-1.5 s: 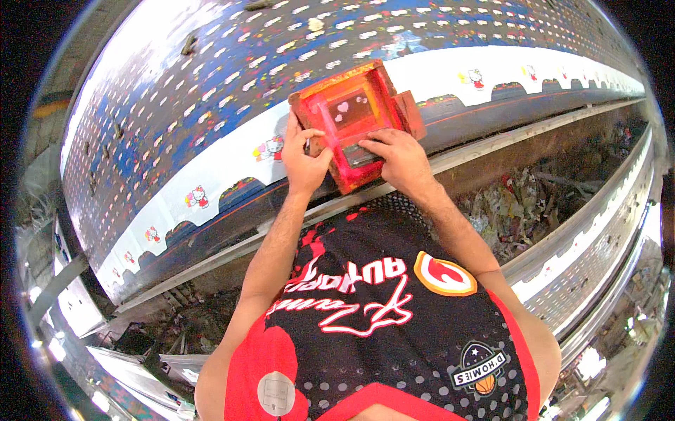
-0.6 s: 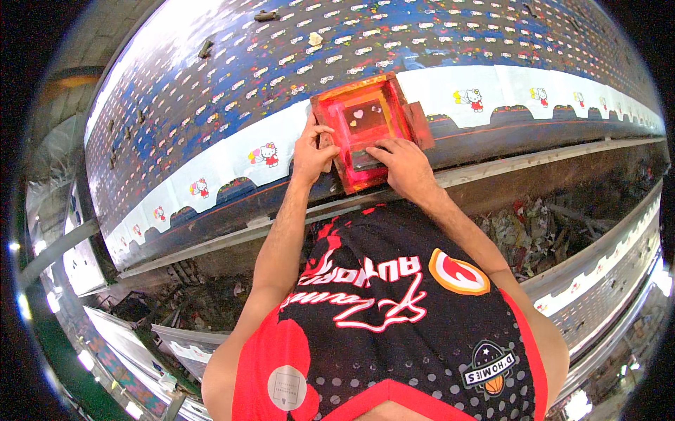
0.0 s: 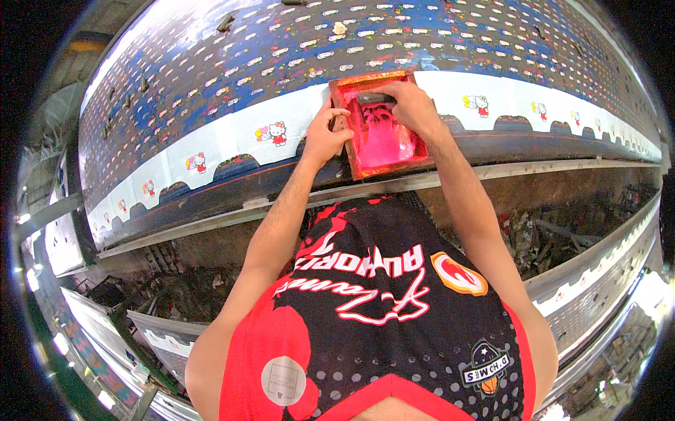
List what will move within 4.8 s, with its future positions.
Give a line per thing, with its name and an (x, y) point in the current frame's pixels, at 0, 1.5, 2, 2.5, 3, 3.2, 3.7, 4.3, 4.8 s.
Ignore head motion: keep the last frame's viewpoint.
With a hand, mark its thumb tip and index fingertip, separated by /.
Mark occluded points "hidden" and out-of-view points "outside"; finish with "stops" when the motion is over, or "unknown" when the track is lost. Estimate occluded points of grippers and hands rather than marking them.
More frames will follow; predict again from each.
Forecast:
red wooden screen-printing frame: (380, 124) (462, 108) (469, 115) (470, 117) (466, 117) (471, 118) (497, 116) (532, 118) (529, 119)
small dark squeegee: (378, 98) (472, 139) (477, 142) (478, 141) (470, 101) (477, 136) (504, 138) (537, 138) (538, 128)
left hand: (349, 130)/(345, 112) (423, 116)/(418, 104) (428, 119)/(427, 114) (434, 119)/(432, 112) (435, 119)/(432, 114) (438, 117)/(425, 108) (470, 116)/(454, 99) (513, 113)/(500, 101) (515, 113)/(501, 103)
right hand: (393, 106)/(377, 91) (486, 149)/(477, 129) (490, 151)/(479, 133) (492, 148)/(479, 133) (483, 110)/(469, 96) (491, 141)/(477, 126) (516, 146)/(505, 129) (545, 147)/(538, 131) (547, 132)/(537, 121)

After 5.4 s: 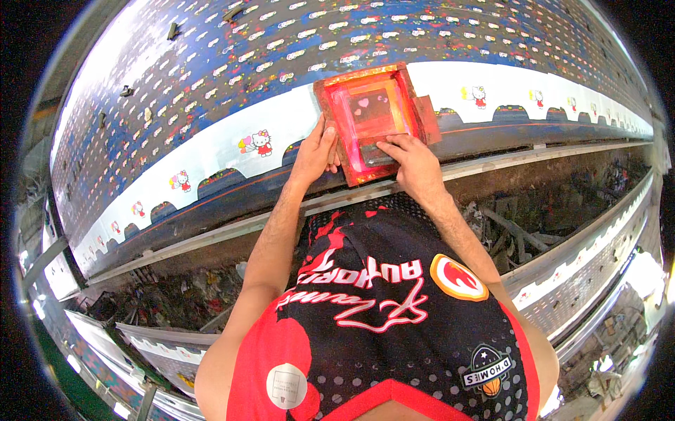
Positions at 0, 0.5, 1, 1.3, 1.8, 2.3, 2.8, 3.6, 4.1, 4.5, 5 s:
red wooden screen-printing frame: (372, 122) (440, 105) (467, 107) (460, 107) (465, 109) (476, 106) (531, 106) stops
small dark squeegee: (379, 154) (449, 137) (474, 133) (476, 135) (472, 109) (483, 129) (537, 125) (540, 108) (528, 106) (540, 126) (532, 98)
left hand: (331, 129)/(323, 114) (401, 112)/(386, 92) (434, 107)/(423, 92) (431, 107)/(424, 95) (439, 109)/(426, 94) (447, 107)/(431, 90) (511, 104)/(493, 89) stops
right hand: (399, 160)/(382, 143) (467, 146)/(454, 126) (489, 144)/(480, 124) (491, 136)/(477, 122) (488, 113)/(473, 98) (501, 138)/(488, 119) (547, 133)/(539, 118) (549, 115)/(543, 100) (537, 108)/(527, 101) (549, 124)/(539, 117) (541, 102)/(532, 92)

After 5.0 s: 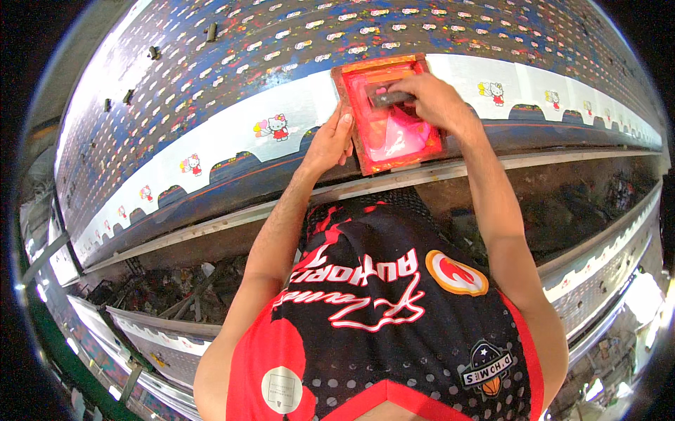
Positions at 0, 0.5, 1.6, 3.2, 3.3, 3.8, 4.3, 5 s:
red wooden screen-printing frame: (389, 113) (392, 112) (392, 113) (486, 106) (485, 106) (490, 102) (492, 103) (545, 106)
small dark squeegee: (393, 99) (401, 143) (399, 142) (488, 91) (484, 78) (494, 126) (497, 127) (549, 128)
left hand: (350, 115)/(340, 102) (350, 116)/(342, 101) (350, 115)/(345, 101) (455, 99)/(453, 94) (456, 98)/(451, 89) (462, 100)/(452, 83) (461, 100)/(452, 85) (527, 99)/(514, 90)
right hand: (411, 101)/(394, 90) (424, 148)/(405, 132) (421, 150)/(401, 130) (501, 99)/(490, 85) (498, 86)/(485, 71) (514, 139)/(497, 118) (511, 137)/(503, 120) (556, 137)/(553, 122)

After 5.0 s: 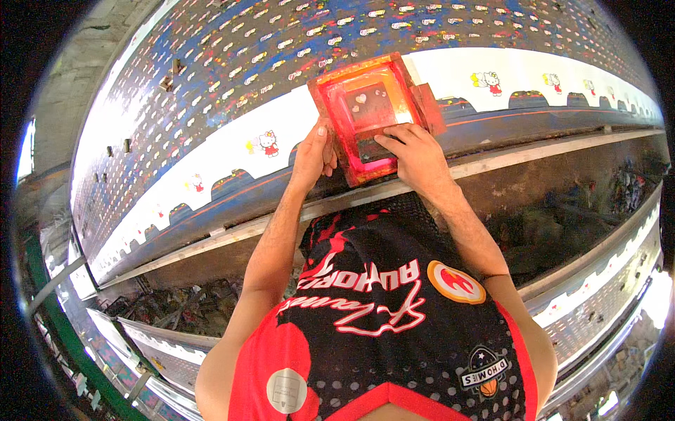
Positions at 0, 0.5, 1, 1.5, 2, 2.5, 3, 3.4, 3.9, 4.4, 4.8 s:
red wooden screen-printing frame: (370, 117) (375, 116) (376, 117) (379, 117) (463, 96) (483, 94) (486, 96) (483, 97) (516, 88) (549, 89) (550, 90)
small dark squeegee: (377, 147) (383, 142) (369, 99) (387, 139) (471, 120) (490, 119) (482, 74) (496, 117) (526, 115) (559, 114) (561, 116)
left hand: (322, 125)/(328, 115) (325, 122)/(340, 120) (332, 119)/(341, 108) (335, 120)/(338, 107) (423, 94)/(426, 86) (446, 88)/(446, 92) (451, 90)/(447, 83) (452, 98)/(440, 87) (487, 89)/(473, 73) (528, 84)/(514, 80) (528, 85)/(520, 86)
right hand: (400, 155)/(380, 137) (402, 144)/(380, 129) (392, 103)/(369, 90) (415, 147)/(388, 129) (491, 133)/(474, 111) (504, 128)/(492, 111) (497, 81)/(480, 68) (513, 124)/(496, 105) (543, 126)/(531, 106) (568, 123)/(561, 107) (568, 123)/(561, 109)

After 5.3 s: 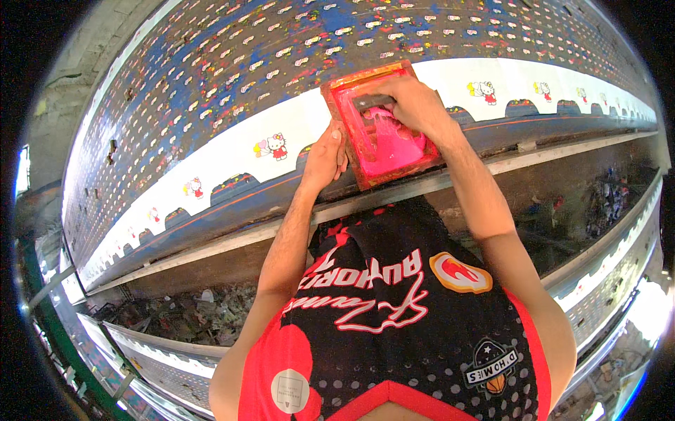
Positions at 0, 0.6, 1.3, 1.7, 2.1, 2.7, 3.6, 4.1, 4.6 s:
red wooden screen-printing frame: (383, 123) (382, 123) (477, 103) (472, 103) (475, 104) (493, 95) (532, 99) (532, 102) (543, 98)
small dark squeegee: (374, 102) (390, 154) (487, 134) (487, 135) (478, 96) (502, 122) (547, 110) (545, 111) (553, 117)
left hand: (338, 127)/(345, 119) (340, 130)/(342, 118) (442, 102)/(440, 104) (441, 102)/(438, 100) (448, 103)/(437, 94) (464, 97)/(452, 83) (518, 95)/(508, 96) (517, 100)/(501, 89) (524, 99)/(509, 84)
right hand: (393, 105)/(372, 91) (415, 157)/(393, 140) (502, 140)/(490, 123) (500, 133)/(486, 121) (494, 102)/(477, 89) (518, 129)/(506, 113) (553, 113)/(546, 101) (555, 117)/(545, 100) (561, 125)/(555, 110)

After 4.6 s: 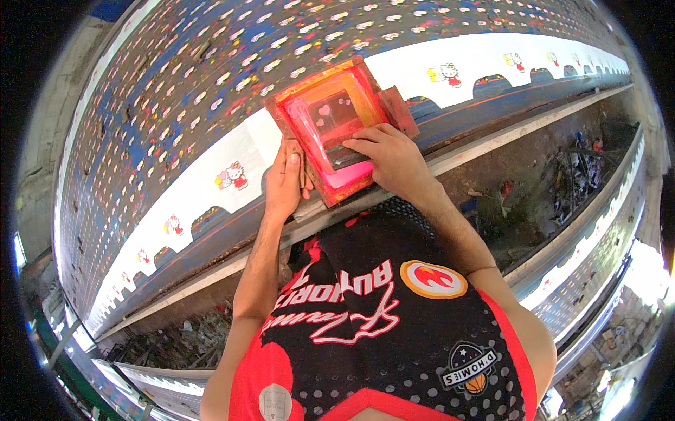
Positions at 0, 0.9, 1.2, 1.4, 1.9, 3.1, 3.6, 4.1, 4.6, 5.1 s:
red wooden screen-printing frame: (336, 128) (442, 89) (436, 89) (441, 92) (442, 88) (505, 72) (511, 74) (528, 69) (549, 67) (550, 68)
small dark squeegee: (348, 155) (455, 115) (450, 98) (433, 60) (456, 121) (511, 70) (518, 89) (539, 93) (559, 86) (551, 59)
left hand: (296, 151)/(288, 131) (403, 100)/(389, 86) (406, 100)/(390, 87) (410, 100)/(393, 86) (409, 102)/(392, 89) (490, 71)/(476, 63) (494, 75)/(475, 62) (514, 75)/(493, 59) (537, 68)/(521, 56) (543, 66)/(528, 56)
right hand: (372, 157)/(351, 142) (470, 122)/(458, 103) (467, 99)/(451, 85) (449, 66)/(429, 55) (474, 125)/(457, 108) (520, 76)/(509, 62) (529, 93)/(517, 79) (548, 97)/(540, 82) (565, 93)/(559, 79) (556, 64)/(550, 53)

